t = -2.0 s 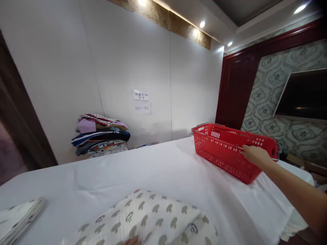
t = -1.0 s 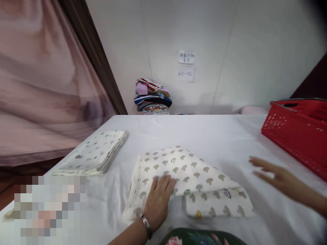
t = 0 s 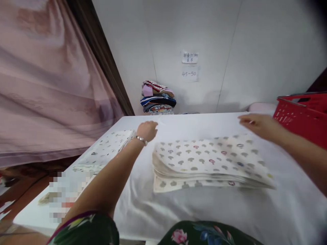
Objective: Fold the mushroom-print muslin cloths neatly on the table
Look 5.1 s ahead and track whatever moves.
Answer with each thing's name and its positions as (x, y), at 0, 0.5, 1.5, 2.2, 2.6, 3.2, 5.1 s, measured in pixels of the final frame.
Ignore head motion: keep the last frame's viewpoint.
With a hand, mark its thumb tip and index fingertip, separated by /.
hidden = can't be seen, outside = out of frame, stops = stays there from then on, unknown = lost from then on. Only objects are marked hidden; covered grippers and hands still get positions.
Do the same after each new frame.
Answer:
mushroom-print muslin cloth: (207, 163) (205, 163) (215, 167) (204, 156) (209, 156) (210, 159) (197, 177)
left hand: (158, 129)/(159, 126) (172, 172)/(173, 162) (164, 162)/(167, 161) (171, 155)/(169, 148) (166, 144)/(164, 151) (167, 175)/(162, 175) (150, 144)/(148, 141)
right hand: (240, 124)/(238, 121) (245, 180)/(238, 169) (282, 146)/(275, 141) (235, 161)/(231, 162) (212, 182)/(207, 178) (196, 194)/(186, 180) (251, 145)/(247, 143)

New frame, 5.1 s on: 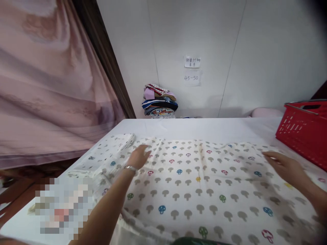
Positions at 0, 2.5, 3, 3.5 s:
mushroom-print muslin cloth: (199, 189) hidden (200, 184) (207, 119)

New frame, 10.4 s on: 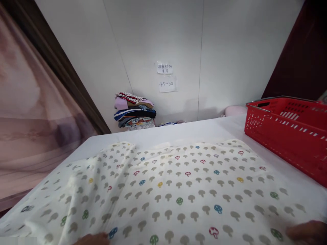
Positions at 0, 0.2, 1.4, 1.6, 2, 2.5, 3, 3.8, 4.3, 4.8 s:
mushroom-print muslin cloth: hidden (169, 195) (167, 177) (166, 177) (167, 177) (169, 177) (166, 176) (161, 212) (155, 216) (157, 215)

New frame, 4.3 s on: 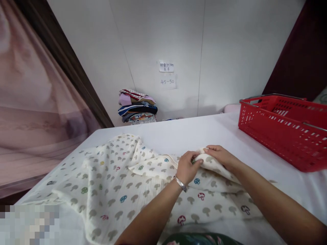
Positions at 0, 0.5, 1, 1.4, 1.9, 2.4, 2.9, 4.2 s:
left hand: (201, 161)/(201, 156) (198, 176)/(200, 169) (201, 164)/(202, 160) (205, 164)/(205, 164) (211, 166)/(210, 159) (206, 158)/(208, 152) (192, 158)/(196, 158) (190, 162)/(194, 159)
right hand: (204, 150)/(205, 155) (206, 156)/(205, 161) (208, 163)/(203, 163) (211, 168)/(204, 164) (215, 165)/(208, 165) (224, 152)/(221, 152) (226, 146)/(221, 143) (218, 176)/(215, 174)

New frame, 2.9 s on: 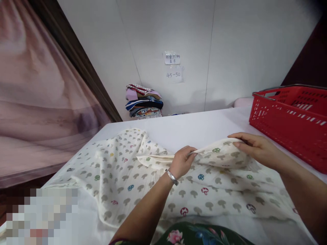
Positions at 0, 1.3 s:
right hand: (233, 143)/(228, 139) (223, 173)/(219, 171)

